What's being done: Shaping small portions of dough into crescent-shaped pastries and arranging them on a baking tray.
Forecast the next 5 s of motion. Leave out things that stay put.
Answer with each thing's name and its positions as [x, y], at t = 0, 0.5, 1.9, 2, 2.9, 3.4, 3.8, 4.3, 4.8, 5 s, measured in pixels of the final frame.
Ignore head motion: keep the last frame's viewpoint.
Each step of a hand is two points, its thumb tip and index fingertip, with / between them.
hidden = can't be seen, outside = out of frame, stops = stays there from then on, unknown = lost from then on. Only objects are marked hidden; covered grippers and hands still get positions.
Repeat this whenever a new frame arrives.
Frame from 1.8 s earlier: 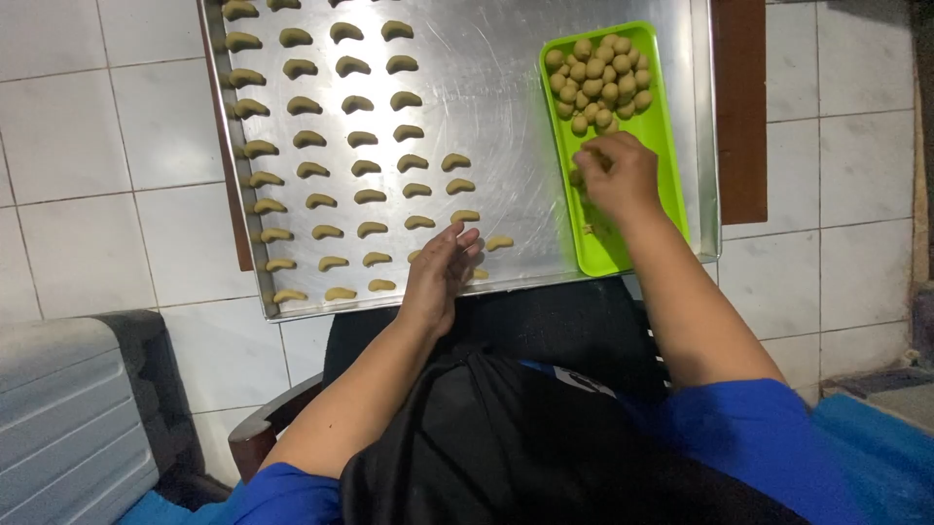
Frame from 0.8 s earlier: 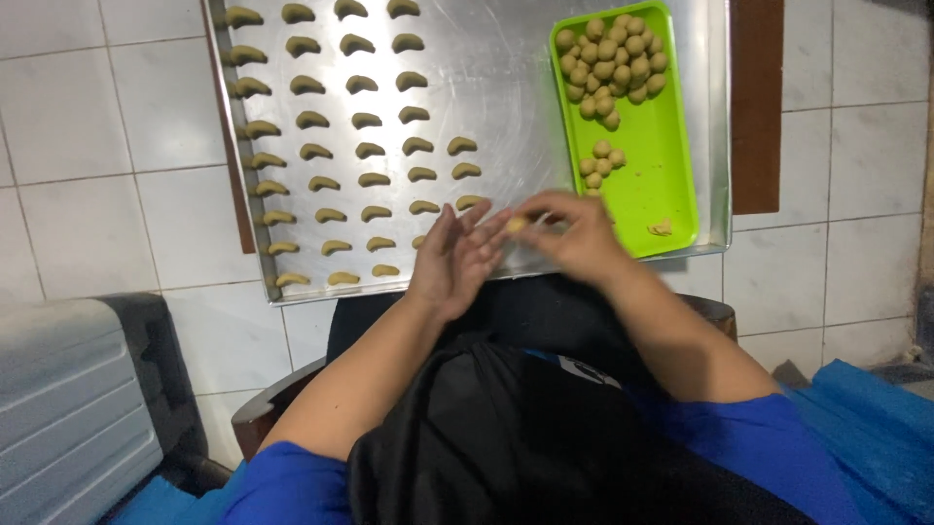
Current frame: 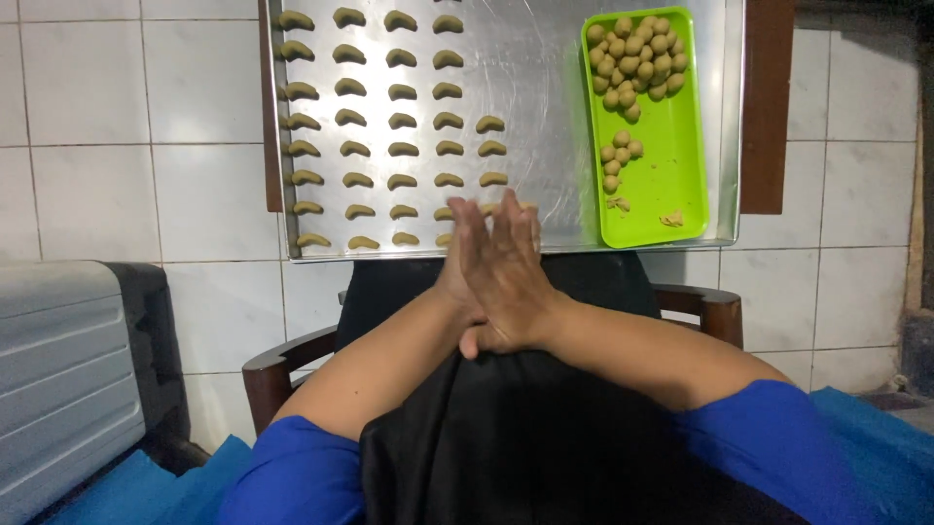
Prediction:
left hand: [444, 197]/[530, 193] [472, 189]/[547, 185] [433, 350]/[485, 203] [424, 218]/[524, 195] [433, 284]/[492, 201] [428, 207]/[514, 176] [424, 211]/[520, 186] [453, 328]/[497, 190] [419, 225]/[511, 184] [421, 211]/[524, 183]
right hand: [452, 359]/[458, 229] [472, 266]/[521, 160] [457, 329]/[501, 194] [450, 368]/[465, 245] [458, 327]/[501, 197] [447, 324]/[502, 199] [463, 259]/[524, 171] [476, 260]/[531, 146] [467, 274]/[517, 156] [445, 321]/[487, 199]

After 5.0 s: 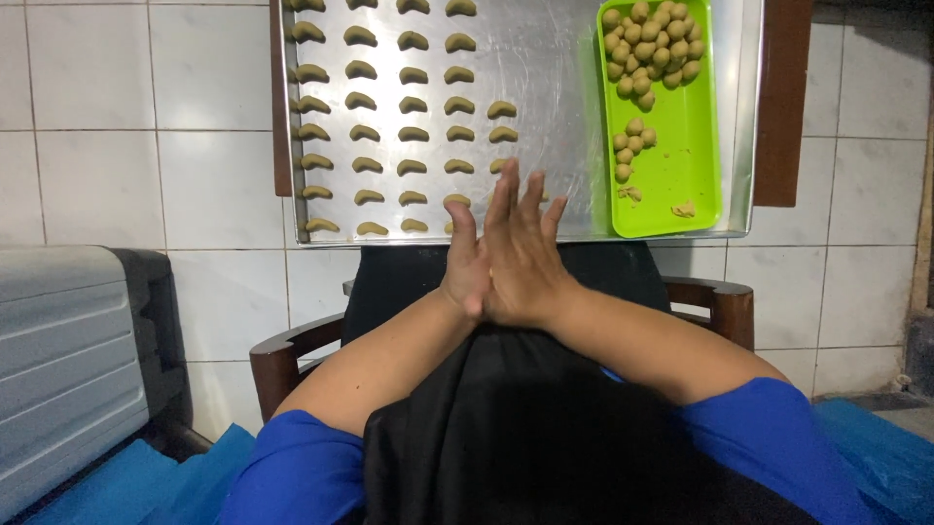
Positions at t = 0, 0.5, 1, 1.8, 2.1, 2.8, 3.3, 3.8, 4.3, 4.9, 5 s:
small tan dough piece: hidden [495, 252] [503, 238] [515, 216] [537, 172] stops
small tan dough piece: [623, 172] [623, 172] [623, 172] [623, 172] [623, 172] [623, 172] [624, 168] [502, 239] hidden hidden hidden
left hand: [435, 194]/[539, 168] [425, 196]/[505, 175] [493, 204]/[505, 173] [476, 201]/[468, 169] [476, 192]/[465, 176] [491, 191]/[467, 175] [497, 188]/[482, 177] [483, 177]/[532, 184] [444, 190]/[549, 185] [436, 176]/[539, 171] [466, 184]/[556, 186]
right hand: [457, 306]/[502, 183] [487, 272]/[495, 238] [501, 250]/[499, 237] [521, 216]/[519, 205] [542, 176]/[541, 161] [559, 181]/[558, 159] [620, 173]/[629, 164] [492, 248]/[490, 229] [485, 224]/[511, 144] [456, 270]/[505, 166] [467, 208]/[536, 132]

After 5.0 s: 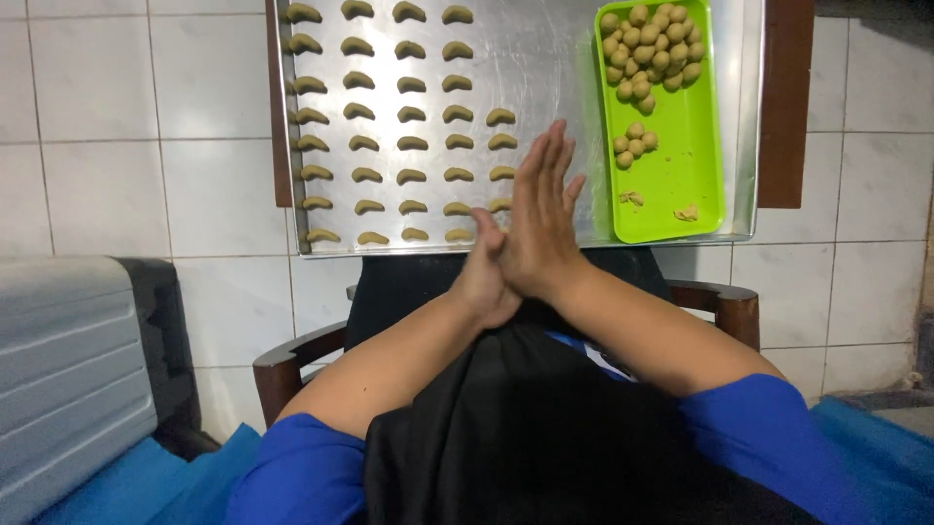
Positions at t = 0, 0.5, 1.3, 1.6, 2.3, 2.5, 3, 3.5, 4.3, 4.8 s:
left hand: [466, 193]/[559, 192] [464, 210]/[531, 203] [432, 211]/[547, 200] [434, 198]/[521, 172] [433, 201]/[526, 180] [454, 222]/[537, 161] [437, 214]/[526, 190] [442, 211]/[543, 187] [427, 208]/[535, 197] [455, 330]/[499, 185]
right hand: [468, 215]/[538, 138] [455, 361]/[465, 230] [467, 265]/[513, 172] [461, 339]/[503, 200] [460, 341]/[503, 210] [446, 285]/[509, 180] [465, 354]/[484, 233] [486, 264]/[545, 148] [472, 275]/[486, 188] [458, 322]/[494, 198]

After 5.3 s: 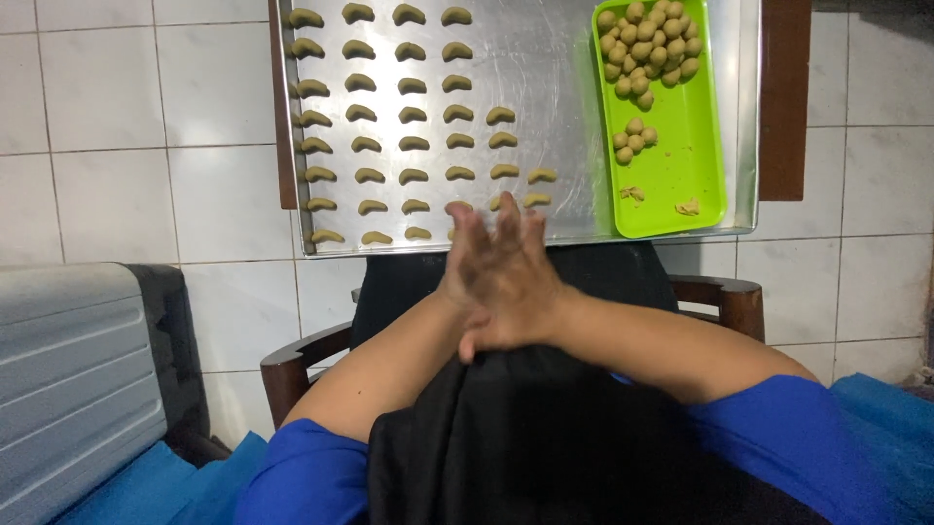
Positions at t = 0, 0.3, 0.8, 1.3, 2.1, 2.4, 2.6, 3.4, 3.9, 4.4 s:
left hand: [448, 207]/[553, 213] [457, 353]/[460, 254] [433, 215]/[547, 196] [457, 214]/[555, 202] [442, 202]/[541, 180] [444, 200]/[523, 149] [431, 216]/[528, 182] [441, 210]/[513, 173] [444, 243]/[511, 185] [432, 218]/[522, 171]
right hand: [453, 358]/[450, 247] [464, 281]/[495, 191] [484, 246]/[508, 172] [478, 246]/[524, 153] [456, 360]/[462, 235] [448, 286]/[502, 178] [468, 261]/[517, 162] [490, 258]/[541, 144] [468, 351]/[480, 221] [471, 259]/[515, 151]

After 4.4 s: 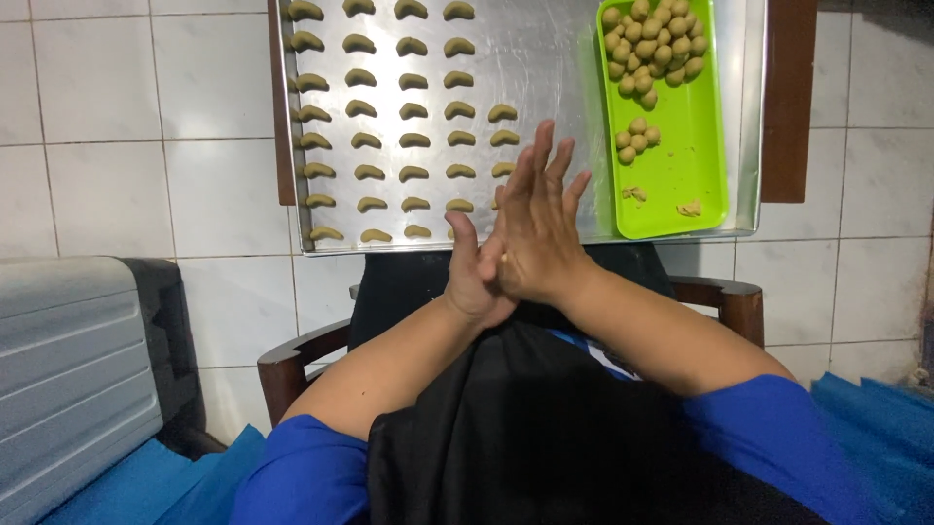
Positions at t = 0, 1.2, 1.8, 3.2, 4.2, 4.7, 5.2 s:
small tan dough piece: [504, 258] hidden [513, 243] [547, 147] stops
small tan dough piece: [623, 140] [623, 140] [623, 140] [623, 140] [535, 212] hidden hidden
left hand: [433, 217]/[525, 170] [500, 217]/[498, 177] [485, 212]/[474, 177] [510, 189]/[495, 181] [486, 174]/[534, 180] [442, 170]/[516, 169] [443, 188]/[543, 180]
right hand: [472, 259]/[519, 150] [510, 256]/[508, 247] [509, 247]/[506, 232] [622, 162]/[644, 154] [529, 233]/[527, 211] [467, 331]/[463, 211] [471, 261]/[507, 171]

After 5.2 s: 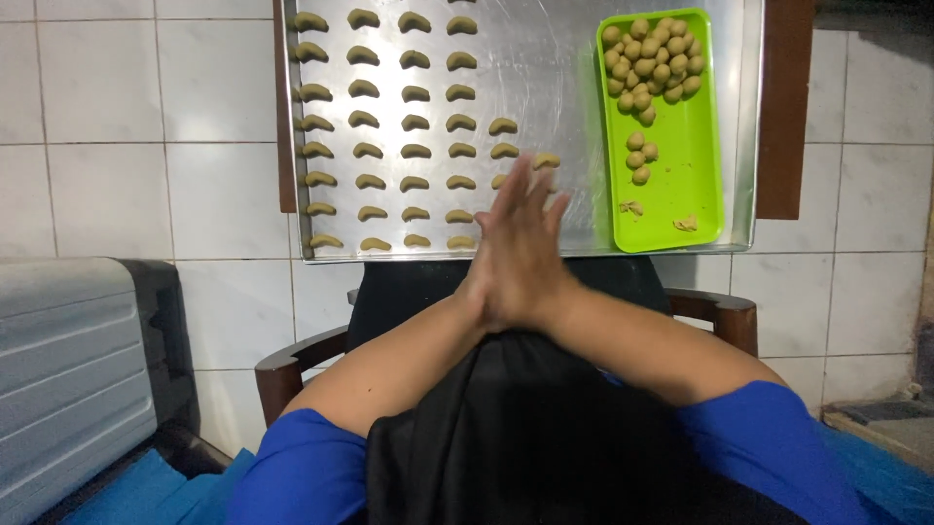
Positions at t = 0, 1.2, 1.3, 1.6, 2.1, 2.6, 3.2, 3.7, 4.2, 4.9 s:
left hand: [443, 199]/[542, 192] [442, 204]/[541, 204] [454, 206]/[547, 204] [440, 211]/[552, 209] [449, 273]/[508, 177] [443, 207]/[533, 193] [444, 214]/[539, 202] [424, 245]/[512, 178] [437, 214]/[549, 210] [432, 201]/[537, 187]
right hand: [469, 271]/[507, 184] [466, 262]/[505, 186] [465, 288]/[513, 169] [474, 251]/[516, 167] [462, 313]/[501, 188] [452, 351]/[474, 216] [450, 322]/[492, 199] [448, 362]/[460, 246] [473, 267]/[518, 173] [460, 326]/[502, 206]

